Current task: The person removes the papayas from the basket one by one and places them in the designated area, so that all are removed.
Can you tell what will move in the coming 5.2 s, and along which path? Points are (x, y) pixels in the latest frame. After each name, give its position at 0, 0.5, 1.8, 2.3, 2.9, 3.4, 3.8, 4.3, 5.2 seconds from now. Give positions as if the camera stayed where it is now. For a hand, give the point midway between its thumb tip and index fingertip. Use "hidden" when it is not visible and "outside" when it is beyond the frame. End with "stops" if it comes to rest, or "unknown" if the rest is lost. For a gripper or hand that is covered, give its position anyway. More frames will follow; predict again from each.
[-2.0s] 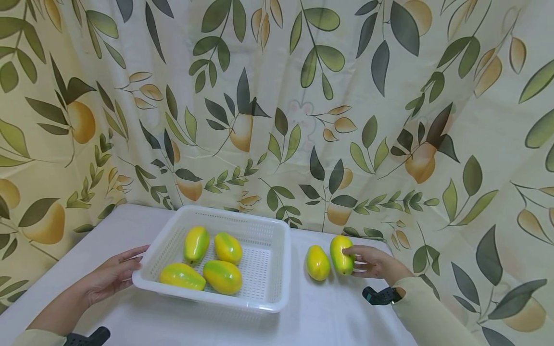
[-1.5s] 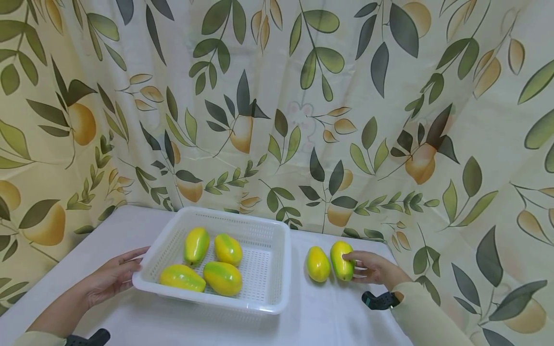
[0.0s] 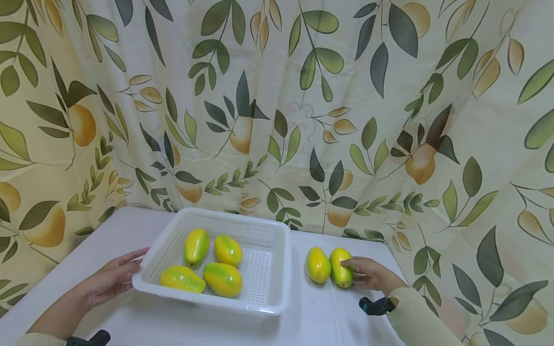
right hand: (357, 261) (356, 260) (334, 236) (313, 229) (285, 224) (270, 227) (266, 228) (257, 229) (246, 236)

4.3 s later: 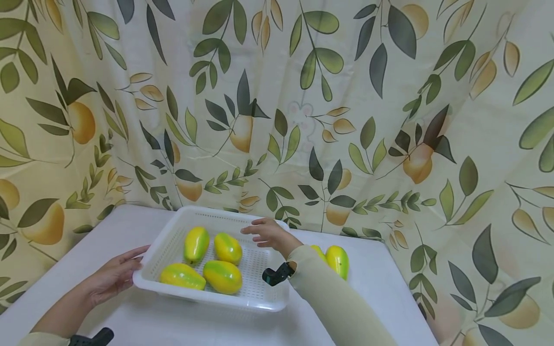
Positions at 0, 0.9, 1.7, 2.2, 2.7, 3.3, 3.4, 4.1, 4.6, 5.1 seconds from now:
yellow-green papaya: (228, 249) (228, 249) (228, 249) (227, 248) (227, 249) (229, 249) (229, 249) (235, 248) (237, 250) (240, 251)
right hand: (257, 227) (246, 234) (243, 240) (240, 243) (240, 244) (241, 245) (241, 244) (247, 244) (249, 246) (252, 246)

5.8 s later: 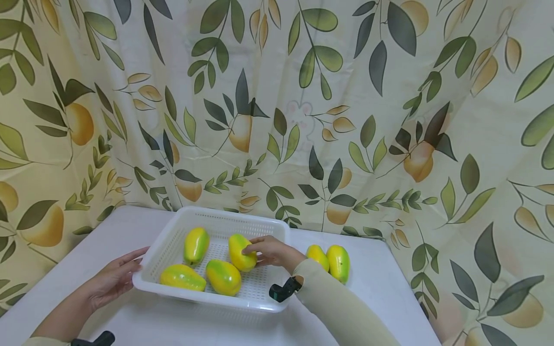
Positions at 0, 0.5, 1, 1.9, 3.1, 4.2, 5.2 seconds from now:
yellow-green papaya: (241, 252) (245, 250) (248, 247) (256, 243) (275, 240) (306, 236) (333, 240)
right hand: (253, 248) (256, 246) (260, 242) (269, 240) (289, 236) (319, 232) (348, 237)

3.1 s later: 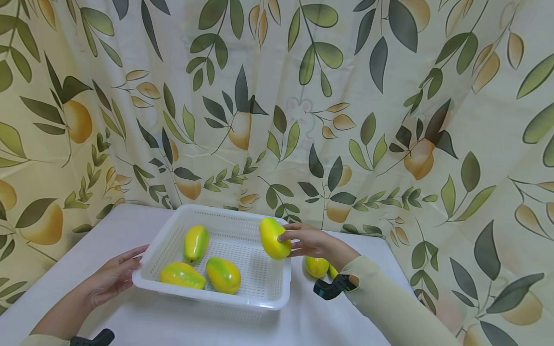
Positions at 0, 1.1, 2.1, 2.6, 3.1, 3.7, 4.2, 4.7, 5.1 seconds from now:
yellow-green papaya: (274, 238) (306, 234) (332, 237) (345, 242) (355, 247) (360, 253) (363, 259) (363, 262) (363, 268)
right hand: (288, 234) (319, 230) (348, 235) (359, 240) (368, 246) (376, 251) (378, 256) (378, 260) (379, 266)

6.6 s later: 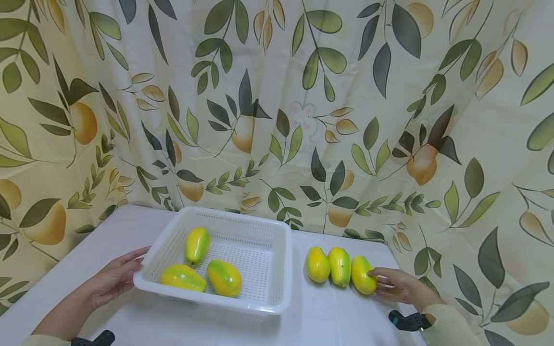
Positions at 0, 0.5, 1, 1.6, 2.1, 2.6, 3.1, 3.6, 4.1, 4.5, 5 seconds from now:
right hand: (382, 272) (380, 255) (355, 248) (324, 243) (304, 248) (286, 253) (269, 253) (255, 259) (247, 262) (244, 263) (240, 268)

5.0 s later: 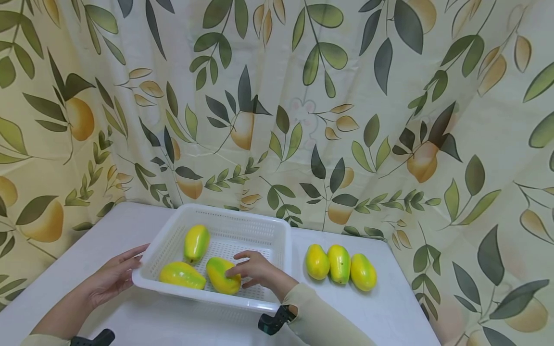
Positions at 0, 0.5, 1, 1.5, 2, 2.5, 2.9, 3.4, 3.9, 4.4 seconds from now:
yellow-green papaya: (223, 276) (224, 276) (224, 275) (225, 275) (230, 274) (234, 272) (237, 270) (241, 268) (247, 267) (252, 266)
right hand: (240, 266) (238, 271) (238, 272) (238, 273) (243, 270) (249, 267) (252, 266) (256, 263) (263, 262) (268, 261)

